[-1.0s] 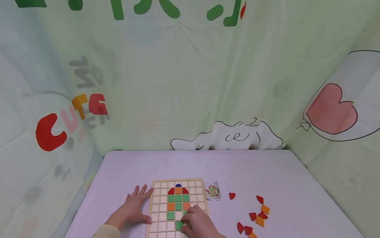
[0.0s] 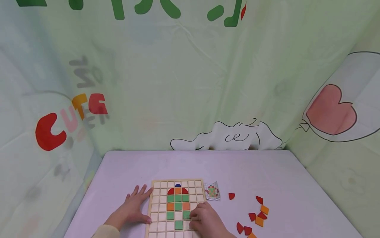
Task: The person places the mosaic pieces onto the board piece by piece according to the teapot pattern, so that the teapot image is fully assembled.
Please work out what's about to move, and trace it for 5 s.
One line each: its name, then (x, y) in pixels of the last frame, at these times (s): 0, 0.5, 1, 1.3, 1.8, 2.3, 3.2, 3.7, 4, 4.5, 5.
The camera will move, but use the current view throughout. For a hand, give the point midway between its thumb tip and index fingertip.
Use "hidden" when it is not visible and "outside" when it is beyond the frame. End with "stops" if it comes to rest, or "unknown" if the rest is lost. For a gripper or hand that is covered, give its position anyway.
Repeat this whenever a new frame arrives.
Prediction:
orange square tile: (265, 210) (265, 210) (264, 209) (265, 209) (265, 209) (266, 209) (247, 207) (220, 212) (206, 218) (192, 224) (188, 226)
right hand: (198, 221) (235, 211) (270, 207) (274, 209) (275, 211) (276, 212) (256, 208) (229, 213) (215, 218) (200, 223) (196, 224)

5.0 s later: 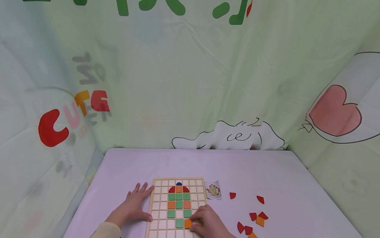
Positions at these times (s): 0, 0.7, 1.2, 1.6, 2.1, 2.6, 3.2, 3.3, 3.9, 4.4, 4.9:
orange square tile: (260, 221) (260, 221) (260, 221) (260, 221) (260, 221) (260, 221) (260, 220) (260, 220) (260, 220) (257, 217) (226, 210)
right hand: (197, 223) (198, 222) (199, 223) (208, 217) (237, 210) (263, 217) (268, 221) (268, 222) (270, 223) (266, 219) (235, 211)

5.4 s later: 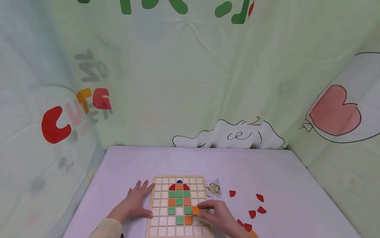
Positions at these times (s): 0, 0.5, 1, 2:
orange square tile: (195, 210) (179, 215) (173, 220) (172, 220)
right hand: (205, 210) (188, 215) (182, 221) (182, 222)

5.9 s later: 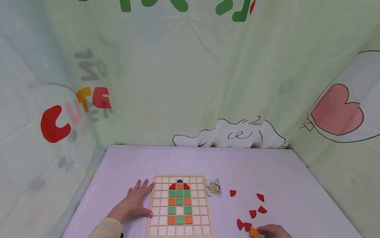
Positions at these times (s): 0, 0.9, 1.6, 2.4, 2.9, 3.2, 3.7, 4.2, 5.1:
orange square tile: hidden (218, 218) (196, 210) (181, 209) stops

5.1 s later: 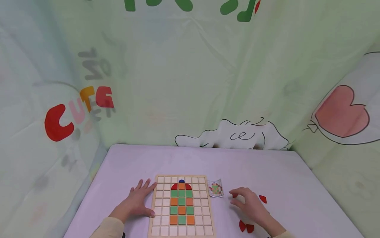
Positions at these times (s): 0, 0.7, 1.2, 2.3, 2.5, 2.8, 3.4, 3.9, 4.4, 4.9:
red quarter-circle tile: (235, 195) (235, 195) (235, 193) (235, 194) (235, 194) (235, 193) (235, 192) (226, 190) (211, 188) (212, 188)
right hand: (238, 198) (247, 195) (242, 195) (242, 195) (243, 195) (242, 194) (243, 194) (234, 192) (224, 190) (220, 187)

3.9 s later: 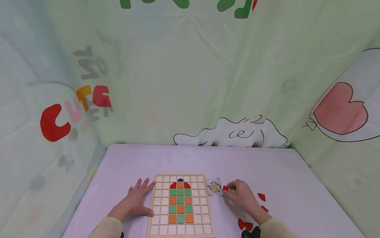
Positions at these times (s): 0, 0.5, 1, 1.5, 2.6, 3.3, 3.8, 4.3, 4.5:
red quarter-circle tile: (225, 189) (210, 186) (210, 187) (211, 186) (210, 183) (204, 187) (200, 191) (196, 192) (196, 192)
right hand: (233, 191) (223, 189) (219, 186) (219, 187) (216, 185) (208, 189) (206, 189) (203, 190) (202, 191)

